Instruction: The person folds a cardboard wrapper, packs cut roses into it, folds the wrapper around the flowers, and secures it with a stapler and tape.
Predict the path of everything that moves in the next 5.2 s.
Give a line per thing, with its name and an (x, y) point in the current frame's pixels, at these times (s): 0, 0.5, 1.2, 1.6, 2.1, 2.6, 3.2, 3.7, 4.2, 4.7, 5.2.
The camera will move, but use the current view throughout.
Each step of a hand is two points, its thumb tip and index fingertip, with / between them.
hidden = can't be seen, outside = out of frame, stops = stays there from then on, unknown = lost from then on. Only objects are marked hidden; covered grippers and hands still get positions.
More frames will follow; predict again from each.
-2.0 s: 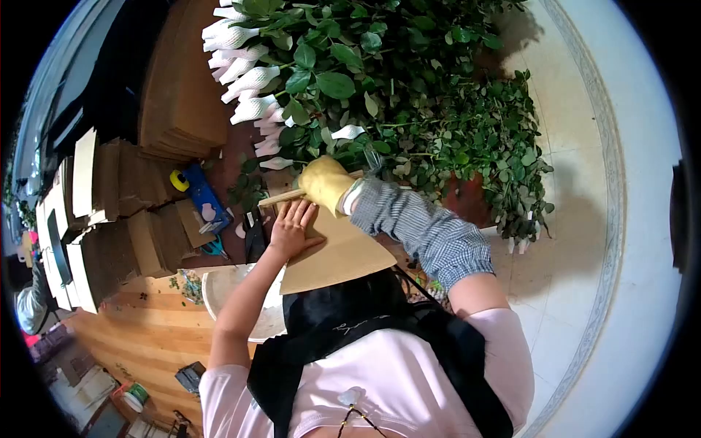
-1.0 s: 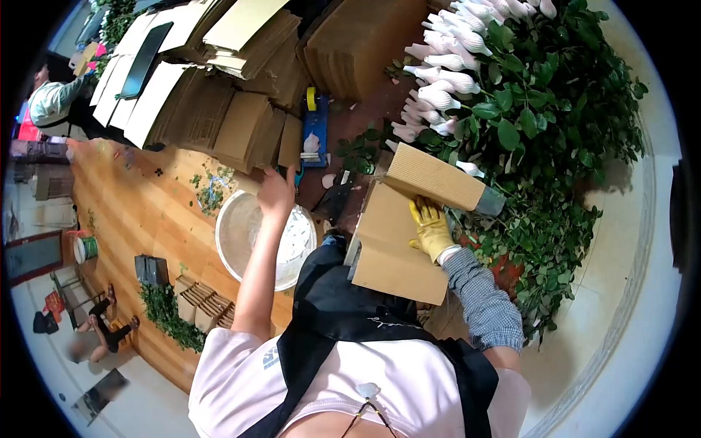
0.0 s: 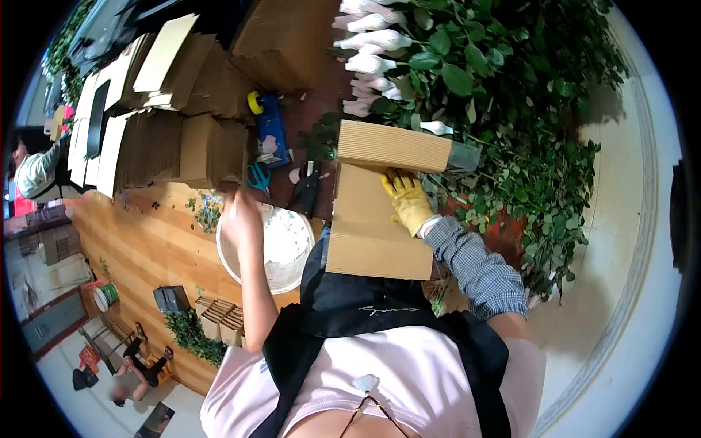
small cardboard strip: (233, 181) (359, 194) (354, 191) (351, 187) (350, 182) (351, 182) (348, 182) (349, 176) stops
long-stemmed pink rose: hidden hidden hidden hidden (496, 90) (421, 75) (438, 153) (424, 221) (416, 215) stops
left hand: (246, 194)/(241, 195) (361, 200)/(353, 197) (368, 211)/(362, 196) (365, 212)/(359, 198) (363, 210)/(358, 195) (365, 208)/(360, 196) (365, 202)/(361, 197) (365, 219)/(365, 205) stops
right hand: (394, 219)/(386, 177) (392, 198)/(385, 176) (379, 187)/(372, 173) (448, 232)/(441, 196) (510, 109)/(511, 91) (467, 100)/(465, 95) (487, 196)/(488, 178) (455, 229)/(455, 209) (494, 50)/(498, 29) (472, 93)/(474, 86) (482, 72)/(484, 53)

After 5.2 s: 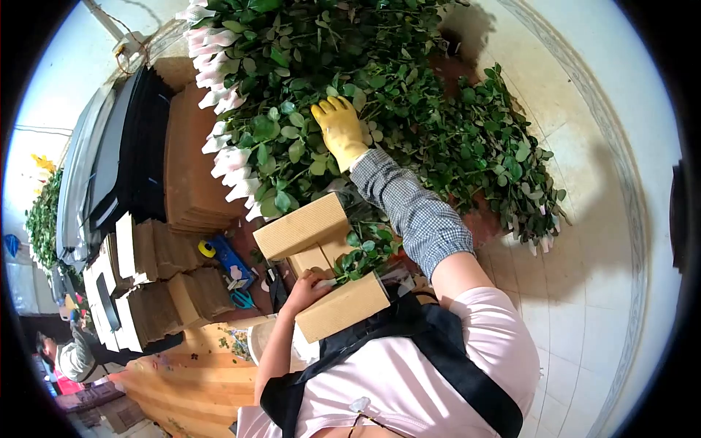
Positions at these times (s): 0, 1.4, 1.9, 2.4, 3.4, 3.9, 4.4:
long-stemmed pink rose: (318, 137) (376, 246) (374, 254) stops
long-stemmed pink rose: hidden hidden (340, 152) (356, 164) (376, 242) stops
left hand: (329, 288)/(325, 278) (325, 289)/(321, 280) (325, 289)/(318, 265) stops
right hand: (325, 120)/(315, 105) (385, 247)/(386, 248) (356, 161)/(347, 154) (370, 167)/(364, 155) (407, 236)/(398, 234) (351, 154)/(341, 143) (403, 108)/(395, 103)

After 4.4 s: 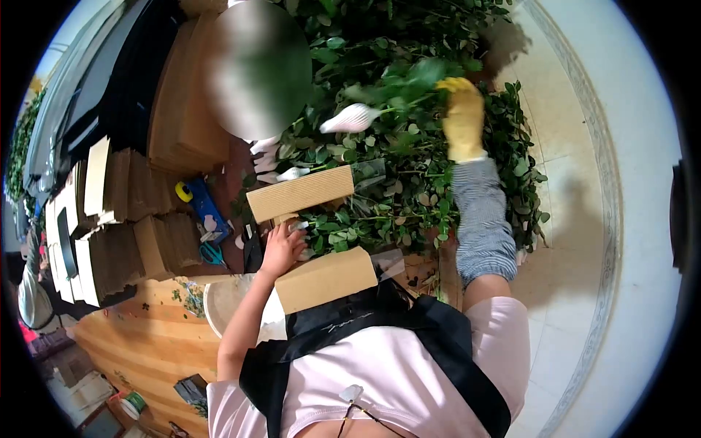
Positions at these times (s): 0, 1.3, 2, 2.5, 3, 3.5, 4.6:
long-stemmed pink rose: (422, 96) (357, 209) (368, 203) (368, 203) (368, 203) hidden hidden
long-stemmed pink rose: hidden hidden (392, 74) (362, 206) (367, 202) (320, 205) (320, 205)
white foam bud sleeves: hidden hidden hidden hidden (297, 253) (296, 252) (282, 245)
left hand: (303, 245)/(302, 231) (303, 244)/(297, 222) (302, 244)/(294, 219) (305, 246)/(293, 219) (287, 246)/(281, 230) (296, 258)/(288, 260) (274, 248)/(273, 251)
right hand: (442, 93)/(434, 86) (373, 214)/(371, 204) (433, 89)/(429, 85) (394, 205)/(390, 200) (382, 204)/(384, 186) (320, 252)/(323, 248) (319, 237)/(325, 231)

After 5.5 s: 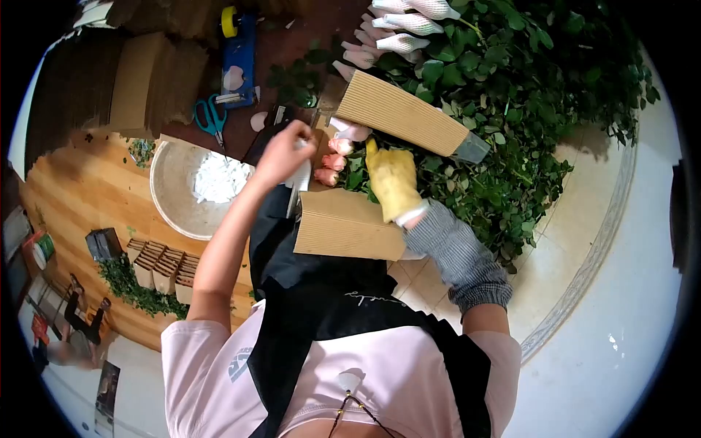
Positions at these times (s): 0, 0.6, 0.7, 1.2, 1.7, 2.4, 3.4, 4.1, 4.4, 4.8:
long-stemmed pink rose: (394, 160) (393, 163) (393, 163) (391, 166) hidden hidden (384, 171) hidden hidden hidden
long-stemmed pink rose: (411, 151) (407, 149) (408, 151) (405, 153) (405, 153) (405, 153) (405, 153) (381, 153) hidden hidden
white foam bud sleeves: (300, 170) (316, 172) (337, 166) (217, 224) (231, 188) hidden hidden hidden hidden hidden
left hand: (310, 142)/(306, 137) (320, 141)/(315, 141) (347, 146)/(338, 143) (202, 196)/(189, 189) (329, 177)/(300, 163) (333, 171)/(333, 164) (337, 146)/(331, 126) (307, 127)/(310, 124) (340, 153)/(338, 154) (346, 160)/(341, 151)
right hand: (370, 159)/(373, 152) (366, 147)/(375, 143) (368, 149)/(375, 145) (374, 157)/(375, 146) (343, 165)/(353, 151) (351, 159)/(361, 142) (353, 163)/(357, 140) (340, 159)/(345, 121) (348, 161)/(343, 132) outside

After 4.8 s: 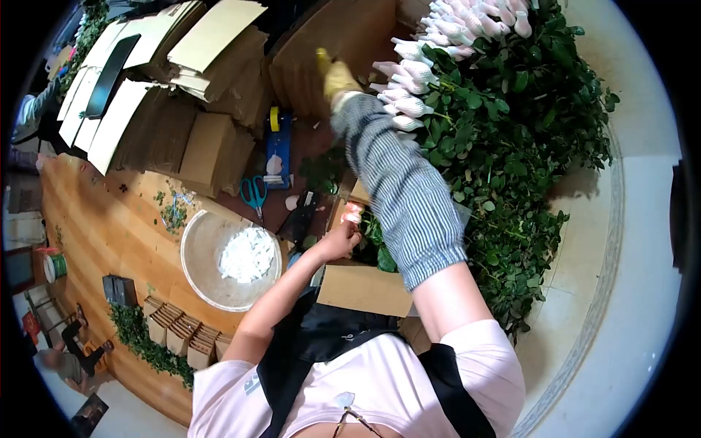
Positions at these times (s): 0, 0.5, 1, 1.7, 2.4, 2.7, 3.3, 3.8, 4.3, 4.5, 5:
folded corrugated cardboard wrapper: (370, 268) (370, 268) (370, 268) (370, 268) (370, 268) (370, 268) (370, 268) (370, 268) (365, 289) stops
large corrugated cardboard sheet: (334, 49) (448, 102) (412, 173) (408, 171) (411, 170) (411, 168) (407, 171) stops
small cardboard strip: (206, 148) (206, 148) (206, 148) (206, 148) (209, 139) (214, 145) (349, 229) (356, 231) stops
left hand: (360, 235)/(357, 230) (356, 231)/(356, 236) (344, 226)/(331, 235) (289, 199)/(280, 194) (218, 154)/(205, 146) (214, 160)/(209, 141) (347, 225)/(334, 227) (359, 247)/(355, 236) (354, 261)/(352, 247) (356, 261)/(354, 249) (358, 261)/(361, 245)
right hand: (315, 62)/(334, 55) (497, 196)/(480, 184) (365, 264)/(363, 228) (361, 253)/(357, 216) (361, 255)/(357, 216) (361, 255)/(357, 216) (367, 243)/(367, 230) (367, 236)/(363, 214) (388, 294)/(388, 282) (465, 234)/(469, 217) (534, 237)/(536, 227)

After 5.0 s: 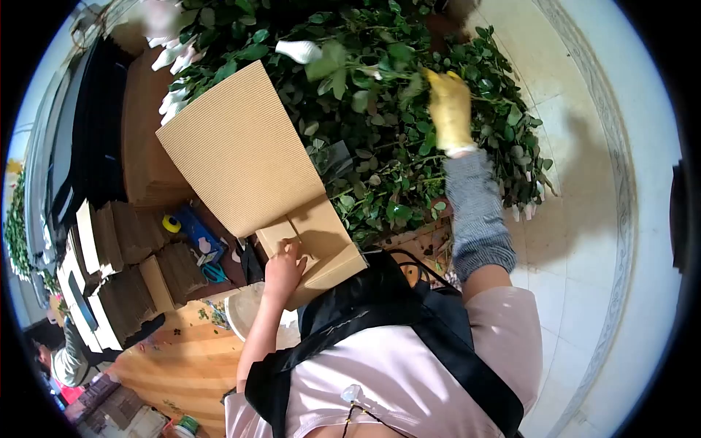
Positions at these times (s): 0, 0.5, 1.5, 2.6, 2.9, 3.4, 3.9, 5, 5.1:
long-stemmed pink rose: (383, 71) (342, 141) (360, 234) stops
long-stemmed pink rose: hidden hidden (383, 132) (360, 220) stops
leafy rose stem: hidden hidden hidden (405, 115) (430, 109) (567, 109) (505, 111) stops
right hand: (435, 87)/(425, 76) (395, 108)/(371, 94) (416, 133)/(413, 125) (381, 133)/(379, 126) (457, 115)/(458, 99) (594, 125)/(596, 114) (401, 47)/(400, 33) (315, 76)/(308, 65) (321, 83)/(316, 81)

